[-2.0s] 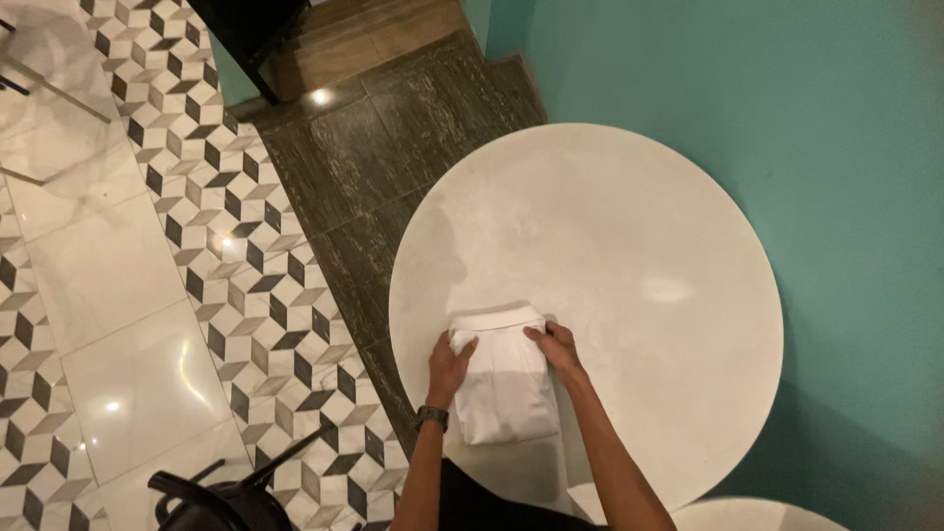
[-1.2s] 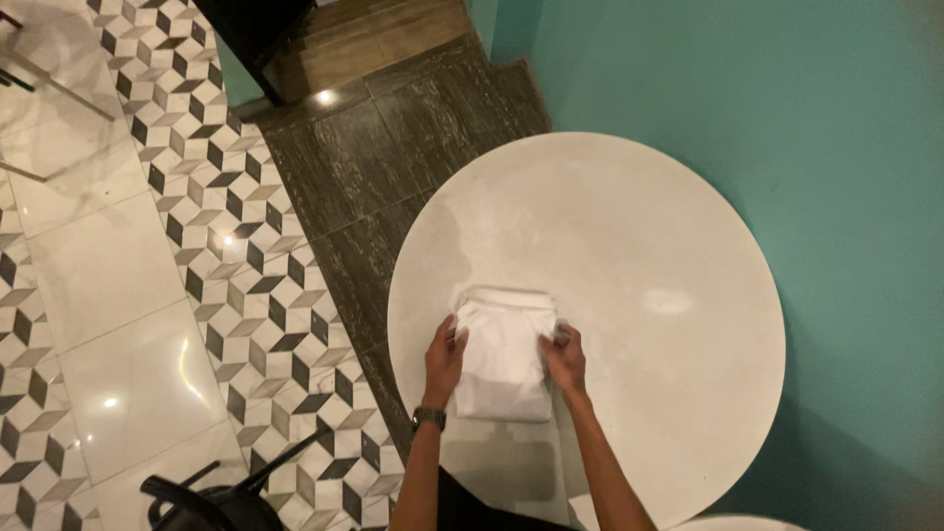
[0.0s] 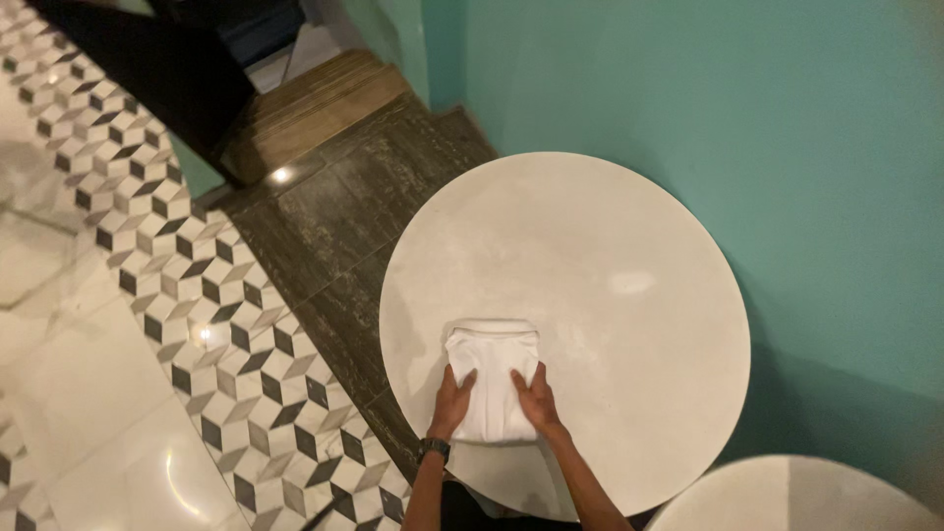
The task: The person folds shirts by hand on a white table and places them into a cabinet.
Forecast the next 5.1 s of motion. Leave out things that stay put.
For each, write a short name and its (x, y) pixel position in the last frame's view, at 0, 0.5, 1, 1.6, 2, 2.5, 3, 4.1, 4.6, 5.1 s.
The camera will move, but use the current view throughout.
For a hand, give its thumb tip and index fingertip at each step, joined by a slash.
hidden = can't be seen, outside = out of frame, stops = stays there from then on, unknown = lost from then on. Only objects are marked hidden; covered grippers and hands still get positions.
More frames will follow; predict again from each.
folded white shirt: (493, 381) (552, 408) outside outside outside outside outside outside outside outside
left hand: (474, 372)/(459, 361) (541, 399)/(527, 368) (686, 512)/(683, 475) outside outside outside outside outside outside outside
right hand: (515, 371)/(529, 361) (573, 409)/(598, 386) outside outside outside outside outside outside outside outside

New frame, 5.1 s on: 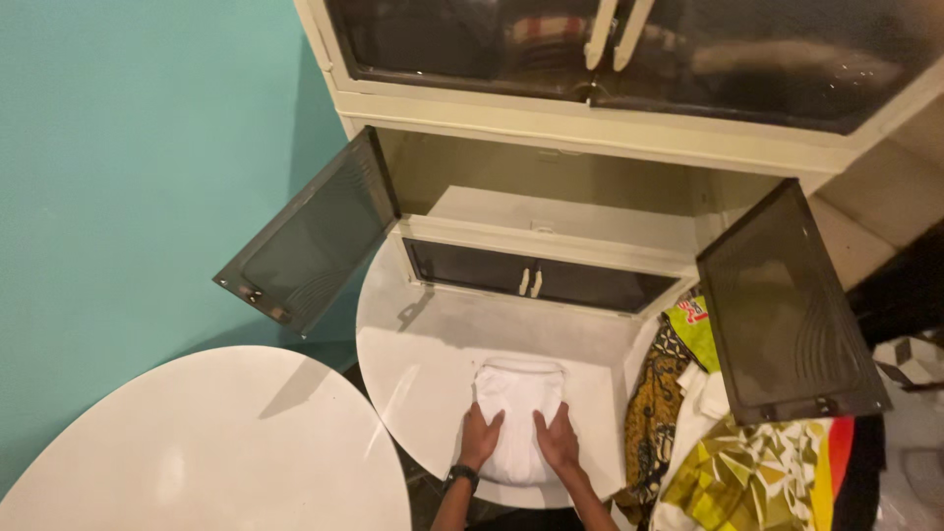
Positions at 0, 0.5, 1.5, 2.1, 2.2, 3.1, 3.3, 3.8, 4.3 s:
folded white shirt: (518, 417) (518, 407) (467, 152) (450, 142) (449, 141) (453, 173) (459, 177) (465, 158) (465, 158)
left hand: (505, 407)/(483, 398) (499, 418)/(486, 378) (431, 135)/(437, 97) (425, 118)/(415, 94) (424, 118)/(413, 93) (461, 170)/(435, 149) (459, 179)/(432, 151) (534, 327)/(532, 291) (617, 436)/(624, 428)
right hand: (533, 410)/(556, 400) (536, 415)/(542, 387) (495, 130)/(507, 93) (470, 137)/(472, 102) (460, 132)/(466, 98) (426, 141)/(427, 112) (435, 141)/(434, 121) (541, 297)/(538, 280) (702, 422)/(719, 408)

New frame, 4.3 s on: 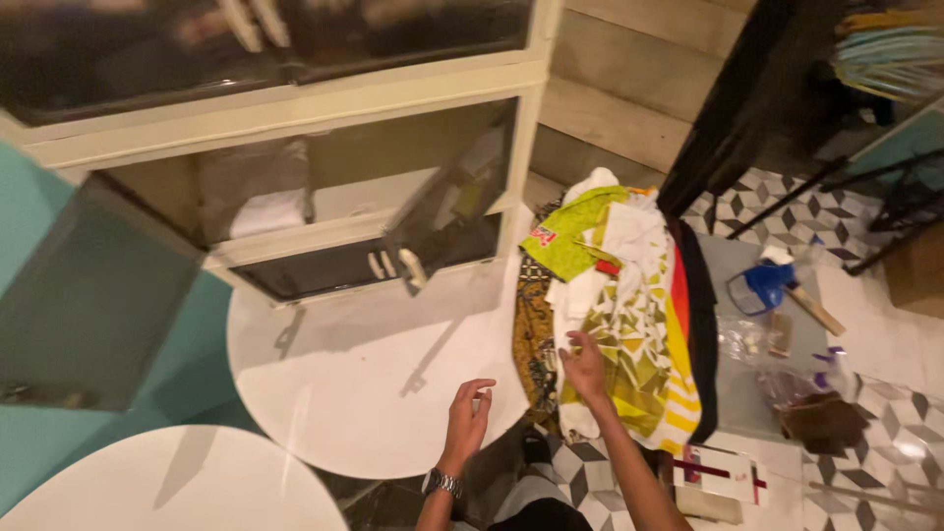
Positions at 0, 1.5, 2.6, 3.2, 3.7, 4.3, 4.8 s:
white and olive patterned jersey: (631, 332) (570, 361) outside outside outside outside outside
left hand: (488, 394)/(493, 384) (552, 323)/(552, 295) outside outside outside outside outside
right hand: (560, 349)/(570, 332) (563, 322)/(552, 324) outside outside outside outside outside

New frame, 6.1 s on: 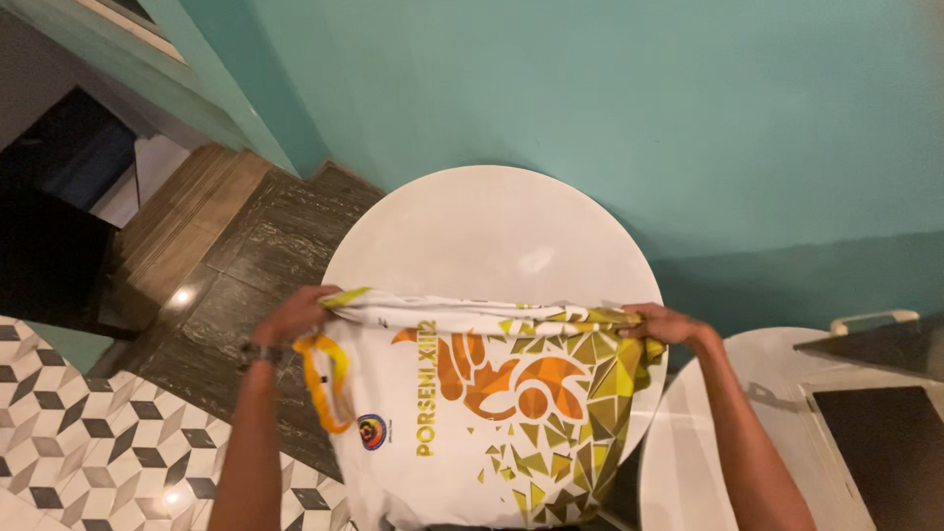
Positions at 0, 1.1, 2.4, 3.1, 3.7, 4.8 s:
white and olive patterned jersey: (479, 401) (492, 311) (473, 327) (476, 329) (471, 332) (468, 332)
left hand: (336, 315)/(346, 309) (370, 197)/(361, 175) (367, 438)/(347, 415) (361, 477)/(356, 486) (350, 459)/(341, 448) (318, 359)/(306, 357)
right hand: (620, 333)/(614, 327) (599, 232)/(607, 224) (615, 404)/(620, 411) (632, 415)/(645, 393) (626, 431)/(625, 421) (602, 410)/(601, 391)

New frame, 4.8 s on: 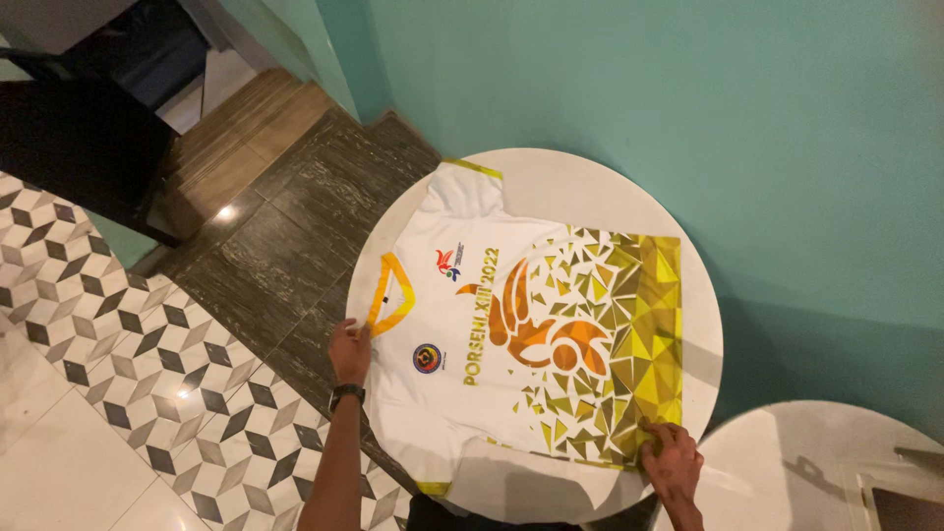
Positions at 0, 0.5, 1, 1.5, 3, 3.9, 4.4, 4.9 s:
white and olive patterned jersey: (519, 332) (517, 346) (516, 337) (518, 333) (528, 315) (526, 309) (527, 314) (531, 319)
left hand: (366, 326)/(355, 321) (372, 399)/(339, 394) (379, 451)/(375, 460) (357, 406)/(361, 391) (399, 322)/(381, 325) (367, 341)/(363, 328) (372, 351)/(368, 341) (387, 341)/(380, 324)
right hand: (643, 441)/(646, 421) (638, 461)/(639, 441) (656, 484)/(644, 459) (673, 450)/(668, 448) (657, 342)/(690, 322) (674, 382)/(699, 359) (679, 401)/(689, 377) (673, 361)/(678, 339)

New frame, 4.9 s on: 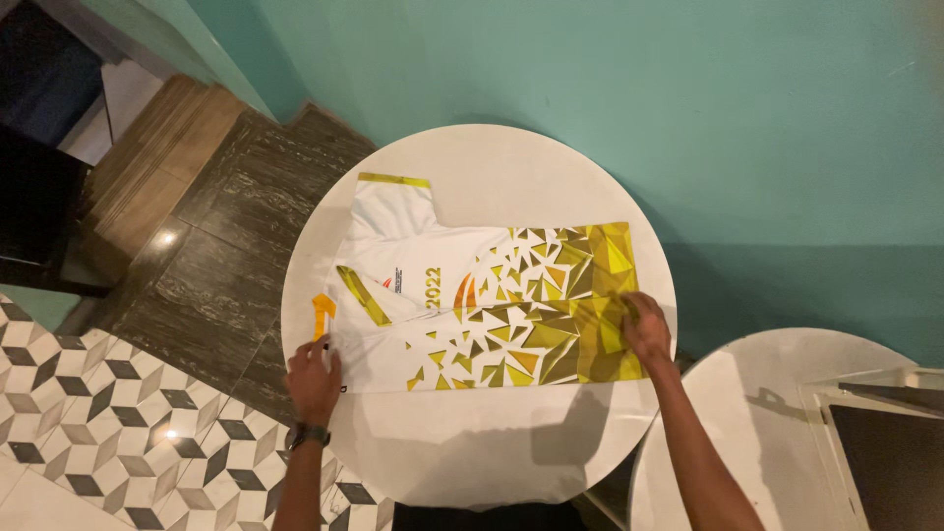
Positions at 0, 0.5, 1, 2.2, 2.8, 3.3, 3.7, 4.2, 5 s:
left hand: (336, 356)/(325, 339) (390, 308)/(387, 298) (385, 338)/(375, 309) (304, 381)/(298, 380) (360, 383)/(341, 361) (340, 333)/(323, 324) (336, 343)/(329, 337) (349, 397)/(342, 370) (356, 408)/(359, 390)
right hand: (627, 315)/(628, 293) (617, 311)/(622, 301) (564, 302)/(577, 278) (387, 260)/(389, 246) (381, 272)/(364, 251) (404, 336)/(407, 328) (418, 337)/(425, 339) (582, 366)/(603, 336) (581, 387)/(585, 364)

